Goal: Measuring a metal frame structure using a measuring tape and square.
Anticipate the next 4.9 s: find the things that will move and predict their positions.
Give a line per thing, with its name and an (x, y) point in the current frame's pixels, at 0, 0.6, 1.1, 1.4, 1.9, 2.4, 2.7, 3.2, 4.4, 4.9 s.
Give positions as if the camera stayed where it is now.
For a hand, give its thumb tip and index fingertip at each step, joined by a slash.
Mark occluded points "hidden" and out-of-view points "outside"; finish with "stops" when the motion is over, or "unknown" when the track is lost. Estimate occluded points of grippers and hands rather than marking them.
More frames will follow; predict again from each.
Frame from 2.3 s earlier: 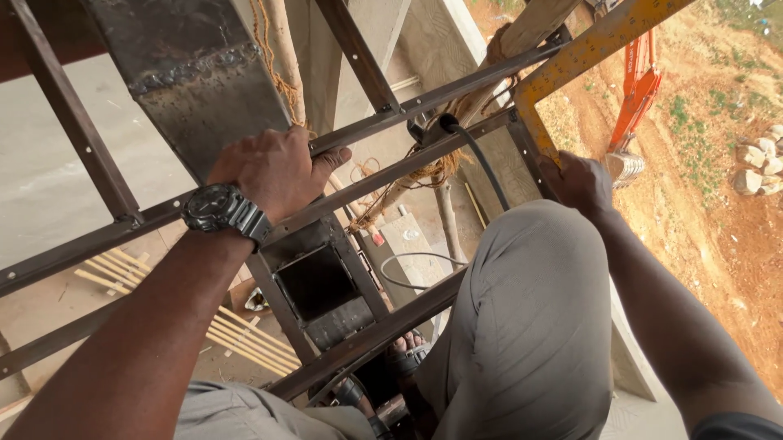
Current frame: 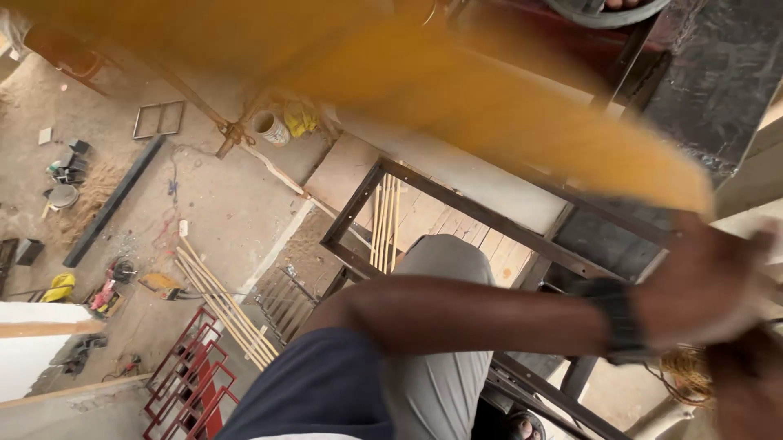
yellow metal framing square: (428, 92) (209, 133) (313, 95) (334, 91) (351, 89) (354, 90) (367, 89) (377, 93) (338, 91) (349, 130)
left hand: (772, 288)/(746, 305) (331, 185)/(336, 186) (375, 183)/(368, 180) (376, 170)/(366, 146) (382, 168)/(380, 150) (383, 168)/(381, 148) (385, 169)/(382, 145) (389, 167)/(386, 142) (368, 177)/(371, 170) (363, 166)/(359, 154)
right hand: (706, 329)/(714, 321) (530, 374)/(529, 317) (567, 308)/(575, 267) (565, 310)/(573, 273) (563, 314)/(570, 276) (559, 312)/(563, 268) (517, 258)/(522, 200) (438, 144)/(438, 121) (461, 174)/(481, 117) (586, 355)/(587, 293)

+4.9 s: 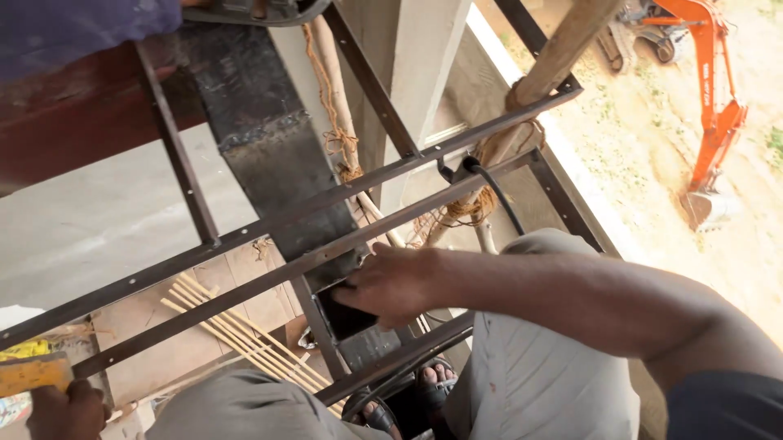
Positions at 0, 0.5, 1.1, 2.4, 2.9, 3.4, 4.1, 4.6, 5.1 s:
yellow metal framing square: (18, 375) outside outside outside outside outside outside outside outside
left hand: (86, 378)/(69, 372) (81, 369)/(67, 374) (93, 388)/(73, 373) (104, 361)/(77, 344) (103, 360)/(78, 348) (110, 365)/(91, 360) (94, 369)/(73, 359) (93, 376)/(84, 377) (87, 380)/(73, 372)
right hand: (367, 328)/(323, 288) (388, 327)/(351, 292) (412, 277)/(381, 238) unknown

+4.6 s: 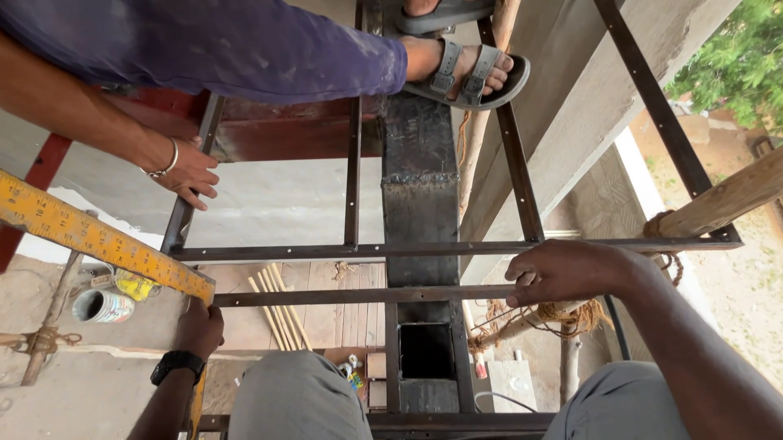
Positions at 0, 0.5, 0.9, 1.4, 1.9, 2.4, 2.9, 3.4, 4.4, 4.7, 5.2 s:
yellow metal framing square: (108, 246) (114, 252) (112, 253) (79, 207) outside outside (340, 25) outside outside outside (774, 240)
left hand: (214, 305)/(206, 303) (212, 306)/(204, 295) (215, 309)/(205, 297) (204, 326)/(196, 309) (170, 213)/(183, 218) (224, 175)/(238, 185) (434, 136)/(431, 116) (685, 198)/(643, 130) (444, 230)/(428, 190) (448, 256)/(433, 211) (434, 250)/(427, 226)
right hand: (509, 303)/(516, 280) (509, 304)/(515, 282) (509, 307)/(515, 283) (502, 305)/(503, 293) (691, 246)/(676, 241) (609, 369)/(590, 312) (424, 299)/(437, 224) (674, 319)/(667, 294) (708, 367)/(711, 379) (693, 352)/(688, 368) (688, 352)/(687, 368)

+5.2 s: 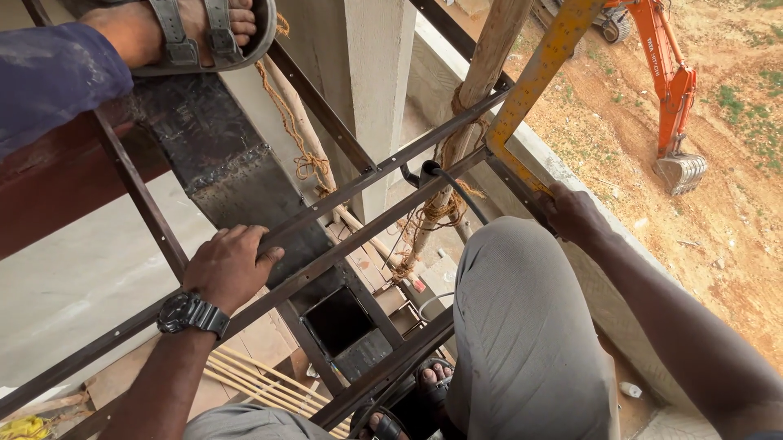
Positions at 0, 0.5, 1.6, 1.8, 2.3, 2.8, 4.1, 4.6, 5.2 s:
left hand: (279, 251)/(261, 232) (280, 251)/(261, 231) (282, 252)/(262, 232) (281, 252)/(262, 232) (280, 252)/(261, 233) (277, 253)/(258, 234) (302, 263)/(284, 269) (304, 258)/(267, 272) (355, 221)/(306, 171)
right hand: (538, 195)/(546, 207) (544, 197)/(552, 205) (536, 189)/(546, 194) (535, 189)/(547, 194) (534, 189)/(545, 196) (534, 191)/(548, 205) (521, 177)/(531, 169) (538, 195)/(551, 196) (534, 198)/(549, 200)

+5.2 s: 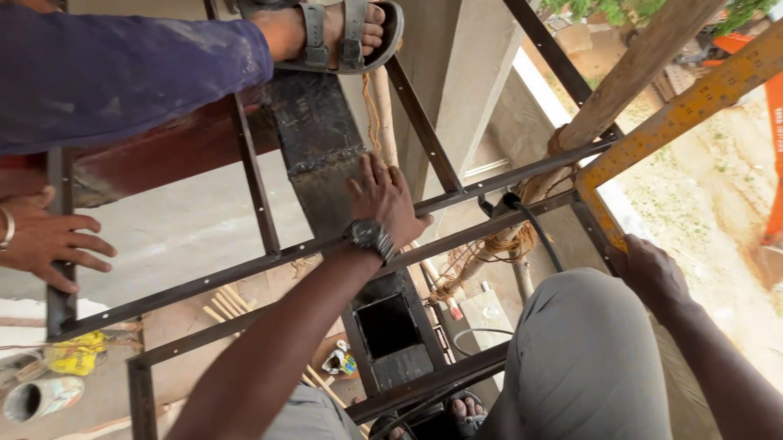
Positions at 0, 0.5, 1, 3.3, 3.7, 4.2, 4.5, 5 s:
yellow metal framing square: (661, 126) (684, 114) (676, 118) hidden hidden hidden hidden outside
left hand: (430, 221)/(395, 162) (431, 208)/(387, 168) (429, 211)/(391, 178) (416, 219)/(397, 191) (419, 221)/(405, 197) (415, 216)/(403, 200) (398, 203)/(373, 185) (4, 346)/(36, 311)

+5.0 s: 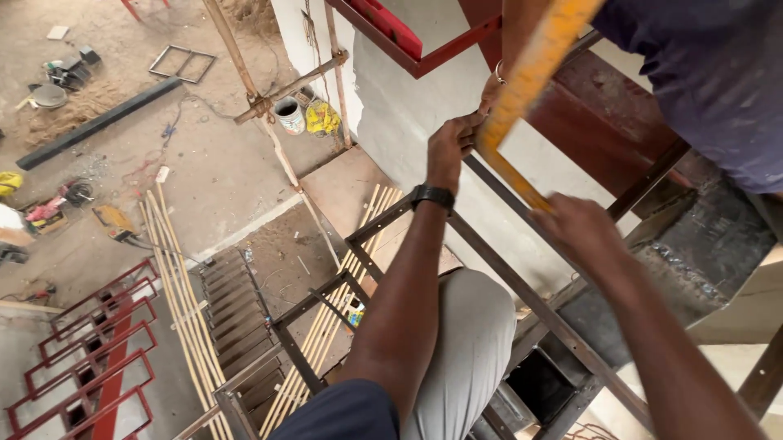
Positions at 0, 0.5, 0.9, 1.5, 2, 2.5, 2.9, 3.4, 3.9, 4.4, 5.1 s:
yellow metal framing square: (529, 71) (470, 55) (475, 64) (468, 75) (470, 76) (474, 76) (477, 72) (481, 53) (501, 8) (499, 29) (472, 65)
left hand: (458, 115)/(478, 118) (431, 138)/(443, 103) (439, 132)/(440, 106) (437, 155)/(439, 147) (441, 145)/(463, 144) (441, 147)/(461, 136) (439, 142)/(462, 134) (443, 143)/(461, 136) (446, 150)/(462, 139) (444, 152)/(462, 140) (441, 146)/(462, 136)
right hand: (534, 219)/(545, 224) (491, 181)/(506, 186) (488, 174)/(502, 183) (491, 174)/(500, 178) (491, 171)/(500, 180) (493, 174)/(503, 181) (492, 171)/(500, 181) (493, 173)/(500, 183) (494, 175)/(502, 185) (495, 182)/(502, 188) (495, 175)/(502, 181)

